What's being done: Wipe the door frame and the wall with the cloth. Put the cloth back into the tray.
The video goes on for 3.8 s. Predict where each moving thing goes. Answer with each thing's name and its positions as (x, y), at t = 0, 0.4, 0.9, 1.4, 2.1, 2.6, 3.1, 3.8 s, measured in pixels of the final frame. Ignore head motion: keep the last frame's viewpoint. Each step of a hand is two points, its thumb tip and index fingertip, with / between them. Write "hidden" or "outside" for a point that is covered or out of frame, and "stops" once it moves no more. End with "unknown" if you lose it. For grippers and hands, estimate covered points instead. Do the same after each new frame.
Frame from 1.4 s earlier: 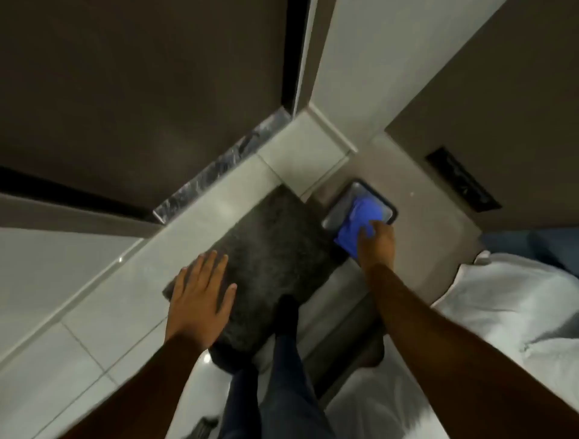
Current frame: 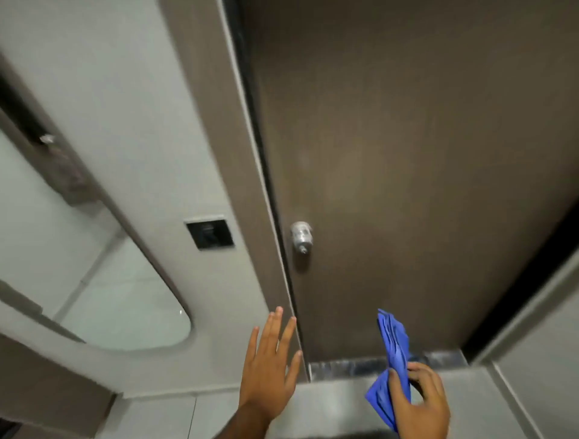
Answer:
blue cloth: (391, 367) (272, 164) (182, 6) (230, 194) outside outside (233, 200) outside
left hand: (298, 353)/(290, 316) (184, 146)/(163, 108) (164, 44)/outside (158, 48)/outside (157, 48)/outside (149, 42)/outside (155, 46)/outside (338, 411)/(356, 378)
right hand: (394, 369)/(399, 382) (269, 182)/(278, 196) (170, 58)/outside (236, 197)/(230, 169) outside outside (254, 216)/(229, 194) outside

